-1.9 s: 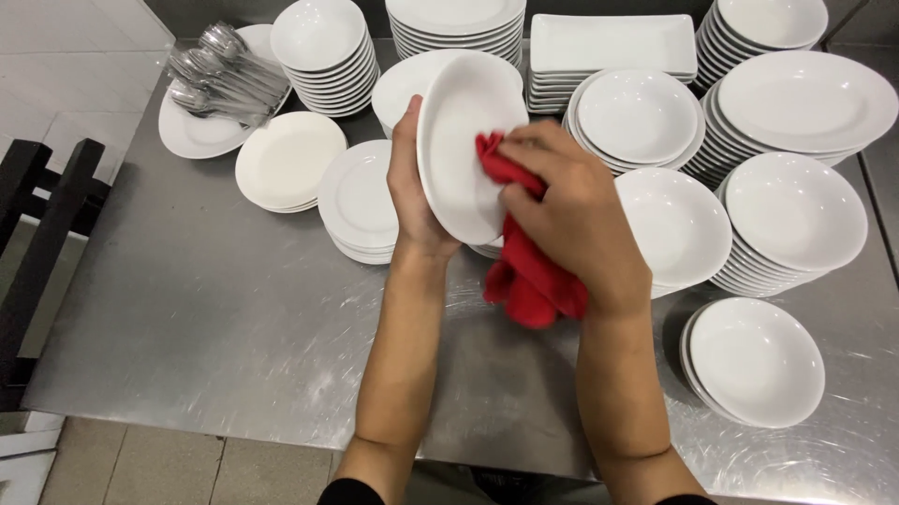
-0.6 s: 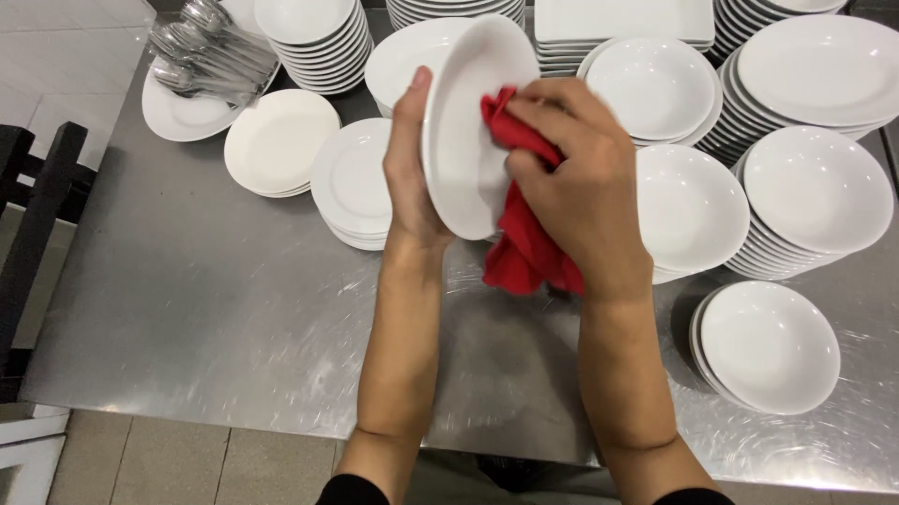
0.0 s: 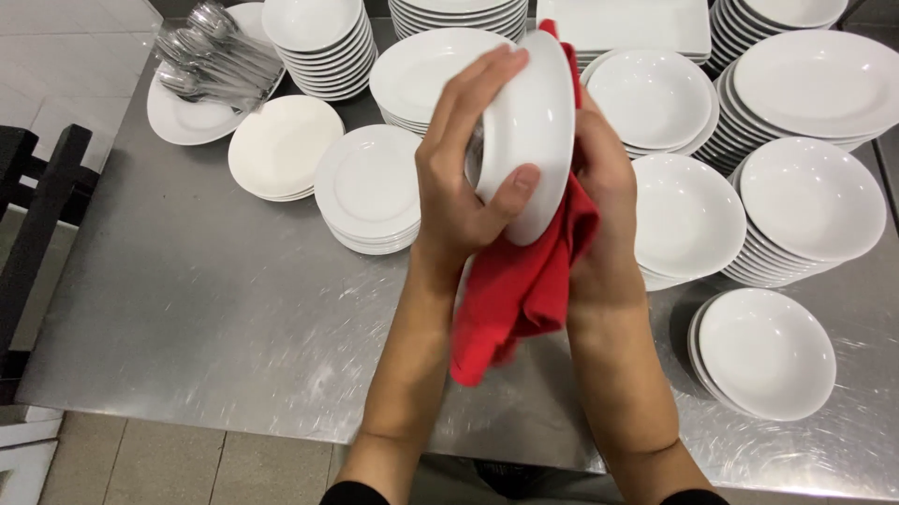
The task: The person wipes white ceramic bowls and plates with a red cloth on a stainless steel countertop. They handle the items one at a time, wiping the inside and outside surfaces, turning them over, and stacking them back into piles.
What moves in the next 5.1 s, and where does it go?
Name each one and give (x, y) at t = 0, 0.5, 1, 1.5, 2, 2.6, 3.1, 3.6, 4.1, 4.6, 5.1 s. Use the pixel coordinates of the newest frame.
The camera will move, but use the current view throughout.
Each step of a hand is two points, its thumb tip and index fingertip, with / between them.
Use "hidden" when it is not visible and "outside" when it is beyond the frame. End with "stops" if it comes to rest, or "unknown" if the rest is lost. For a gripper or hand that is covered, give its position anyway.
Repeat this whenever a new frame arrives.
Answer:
red cloth: (527, 267) (553, 265) (593, 204) (517, 178) (502, 168) (515, 217) (538, 210) (471, 214) (537, 219) (471, 229) (489, 207)
white ceramic bowl: (528, 137) (528, 117) (525, 119) (495, 117) (481, 110) (450, 113) (486, 119) (470, 96) (483, 126) (449, 96) (474, 128)
left hand: (531, 160)/(518, 62) (505, 145)/(509, 42) (434, 93)/(471, 72) (488, 112)/(503, 98) (435, 100)/(450, 93) (408, 97)/(426, 72) (470, 109)/(487, 131) (406, 88)/(442, 94) (405, 107)/(451, 90) (375, 94)/(406, 69) (441, 103)/(436, 160)
right hand: (553, 124)/(523, 120) (561, 120)/(597, 166) (676, 65)/(665, 49) (530, 118)/(540, 70) (483, 154)/(493, 118) (516, 132)/(515, 129) (566, 116)/(558, 102) (457, 177)/(443, 172) (583, 62)/(578, 72) (460, 190)/(434, 175) (499, 55)/(490, 35)

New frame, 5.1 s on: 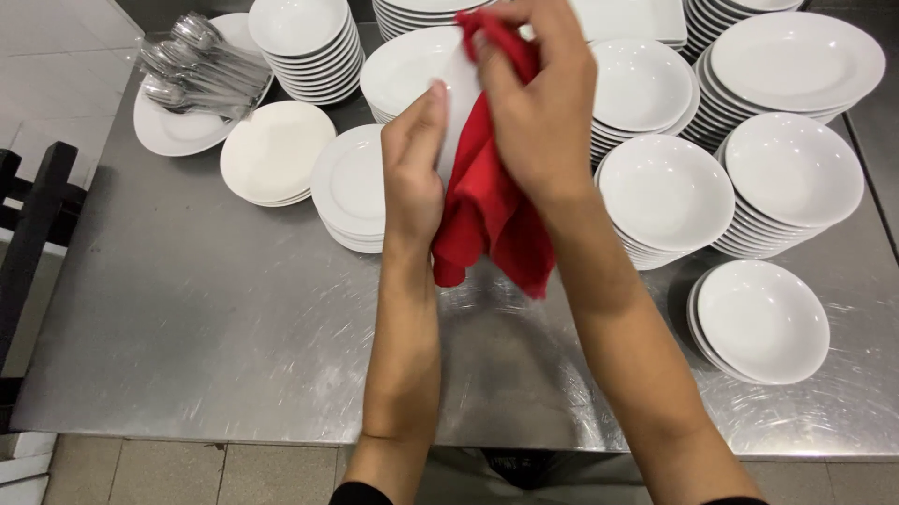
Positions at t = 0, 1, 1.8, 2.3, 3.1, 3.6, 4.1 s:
red cloth: (489, 189) (794, 382) (820, 436) (870, 423) (537, 275) (533, 273) (549, 286)
white ceramic bowl: (471, 112) (756, 247) (771, 318) (763, 312) stops
white ceramic bowl: (525, 166) (525, 166) (525, 166) (525, 166) (525, 166) (497, 165) (501, 180)
left hand: (440, 87)/(437, 143) (735, 344)/(734, 179) (743, 384)/(750, 279) (746, 377)/(750, 306) (466, 173)/(453, 160) (440, 179)/(443, 161) (431, 161)/(430, 127)
right hand: (491, 41)/(482, 21) (835, 268)/(804, 224) (847, 340)/(850, 310) outside (511, 189)/(553, 178) (531, 180)/(555, 176) (549, 190)/(567, 151)

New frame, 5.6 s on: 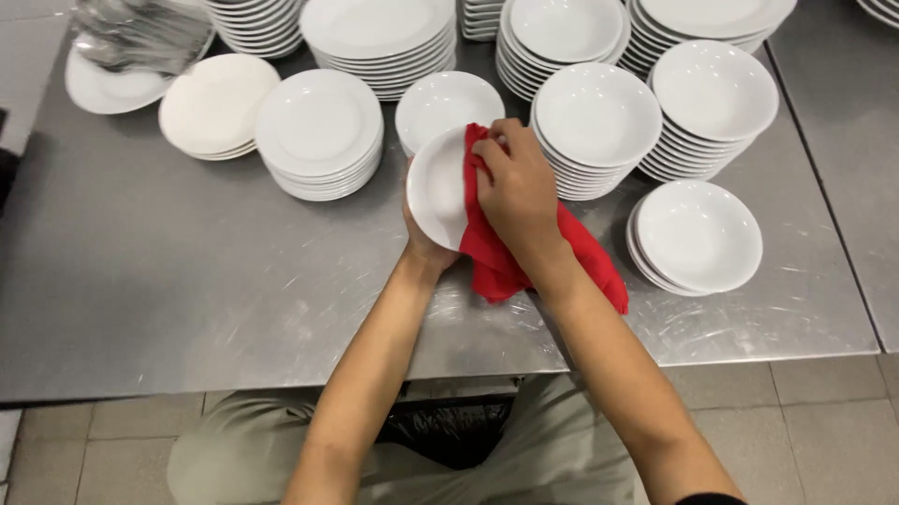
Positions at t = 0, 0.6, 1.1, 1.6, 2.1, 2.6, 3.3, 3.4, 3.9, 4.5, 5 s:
red cloth: (506, 252) (511, 256) (536, 269) (495, 180) (469, 115) (511, 192) (495, 200) (481, 170) (496, 194) (474, 151) (446, 172)
white ceramic bowl: (457, 187) (487, 174) (481, 186) (456, 120) (437, 43) (450, 48) (454, 58) (452, 59) (446, 54) (440, 52) (436, 48)
left hand: (418, 156)/(473, 149) (435, 141)/(486, 147) (436, 146)/(493, 160) (412, 93)/(478, 95) (377, 23)/(448, 3) (373, 21)/(460, 14) (372, 29)/(455, 13) (375, 32)/(454, 20) (365, 22)/(449, 12) (378, 26)/(452, 7) (361, 19)/(429, 19)
right hand: (484, 156)/(481, 152) (481, 203)/(460, 172) (476, 244)/(459, 233) (502, 107)/(479, 83) (511, 15)/outside (481, 150)/(454, 140) (465, 147)/(437, 132) (475, 99)/(442, 82) (464, 142)/(436, 123) (467, 84)/(438, 50) (424, 131)/(387, 106)

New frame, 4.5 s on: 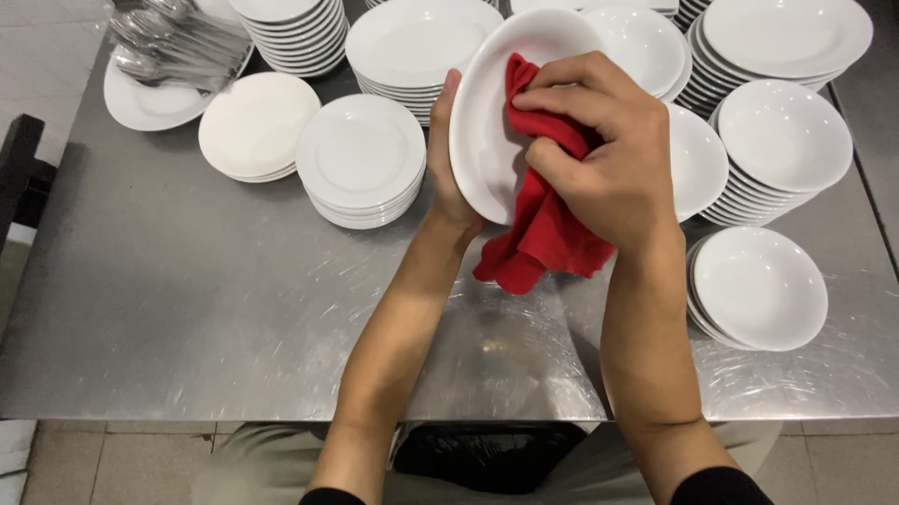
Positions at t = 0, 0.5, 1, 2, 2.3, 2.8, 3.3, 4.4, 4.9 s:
red cloth: (545, 210) (515, 232) (555, 214) (545, 207) (582, 227) (569, 229) (524, 228) (556, 205) (517, 274)
white ceramic bowl: (523, 112) (512, 101) (540, 120) (526, 111) (537, 119) (533, 111) (521, 99) (507, 93) (525, 137)
left hand: (450, 76)/(532, 59) (428, 64)/(500, 65) (483, 78)/(557, 67) (462, 80)/(525, 68) (471, 81)/(530, 73) (462, 79)/(526, 64) (441, 85)/(475, 100) (502, 93)/(483, 25) (471, 124)/(470, 80)
right hand: (542, 140)/(515, 104) (492, 185)/(458, 163) (548, 143)/(528, 108) (527, 162)/(503, 144) (568, 170)/(537, 151) (564, 173)/(542, 157) (500, 166)/(468, 134) (585, 73)/(570, 42) (544, 157)/(537, 175)

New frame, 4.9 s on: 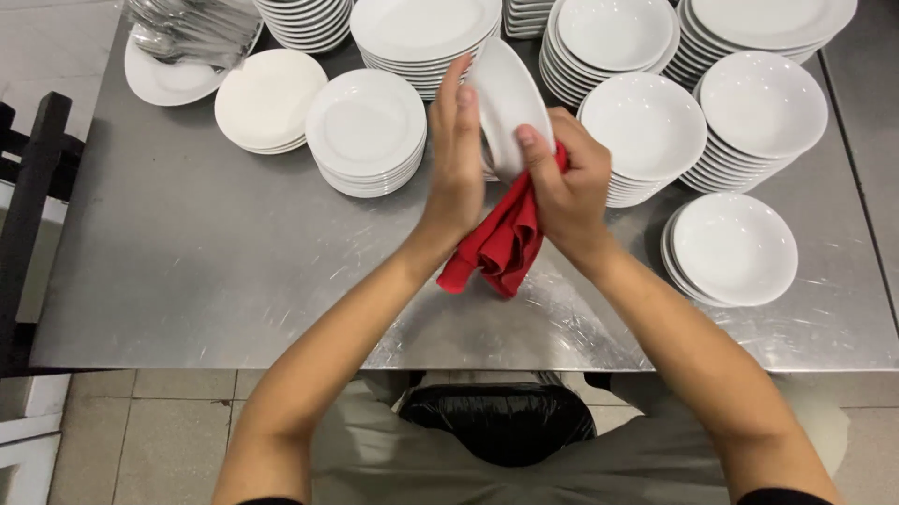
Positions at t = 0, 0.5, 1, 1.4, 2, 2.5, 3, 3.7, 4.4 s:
red cloth: (503, 231) (539, 262) (530, 220) (502, 230) (540, 248) (523, 226) (526, 214) (542, 254) (532, 265)
white ceramic bowl: (510, 109) (511, 163) (490, 175) (471, 196) (503, 198) (483, 191) (489, 193) (477, 185) (479, 186)
left hand: (462, 97)/(463, 58) (457, 142)/(483, 129) (457, 155)/(473, 144) (465, 168)/(480, 144) (482, 180)/(495, 159) (470, 162)/(487, 162) (466, 164)/(482, 158) (442, 157)/(456, 152) (447, 157)/(457, 148)
right hand: (526, 127)/(521, 144) (571, 113)/(554, 150) (545, 174)/(547, 124) (485, 216)/(499, 144) (485, 233)/(486, 180) (504, 218)/(506, 138) (526, 192)/(526, 147) (520, 228)/(516, 190) (512, 241)/(503, 206)

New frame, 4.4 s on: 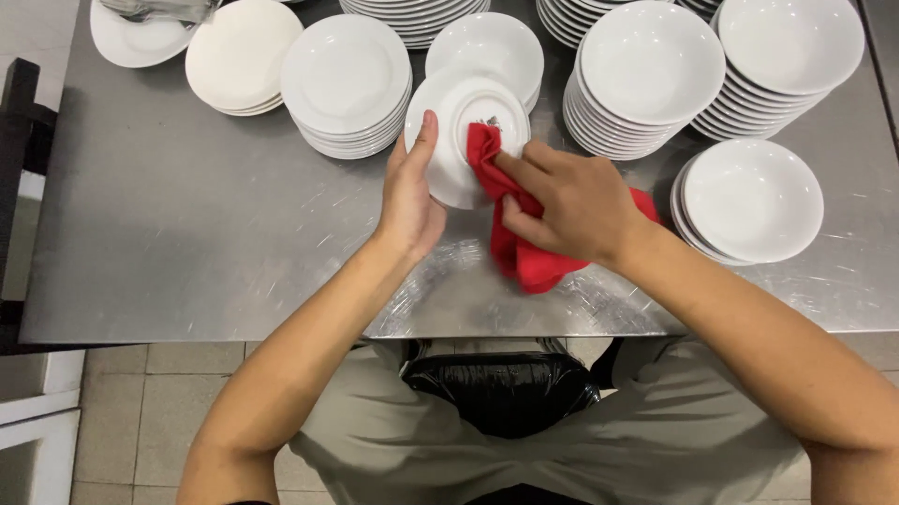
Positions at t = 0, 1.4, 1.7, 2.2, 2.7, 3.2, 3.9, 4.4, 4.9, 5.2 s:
red cloth: (527, 224) (533, 192) (498, 213) (521, 187) (807, 298) (849, 293) (815, 284) outside (571, 237) (540, 215)
white ceramic bowl: (466, 137) (468, 137) (444, 119) (496, 155) (667, 196) (759, 193) (747, 190) (761, 189) stops
left hand: (428, 103)/(442, 96) (400, 108)/(441, 100) (363, 107)/(407, 94) (485, 161)/(505, 140) (645, 251)/(671, 247) (735, 252)/(770, 240) (746, 264)/(764, 233) (770, 259)/(778, 226) (488, 127)/(488, 86) (470, 120)/(474, 114)
right hand: (504, 198)/(493, 159) (549, 135)/(548, 121) (491, 206)/(486, 167) (541, 145)/(527, 94) (778, 186)/(758, 183) (838, 210)/(833, 180) (819, 207)/(813, 180) outside (529, 150)/(534, 133) (499, 117)/(542, 81)

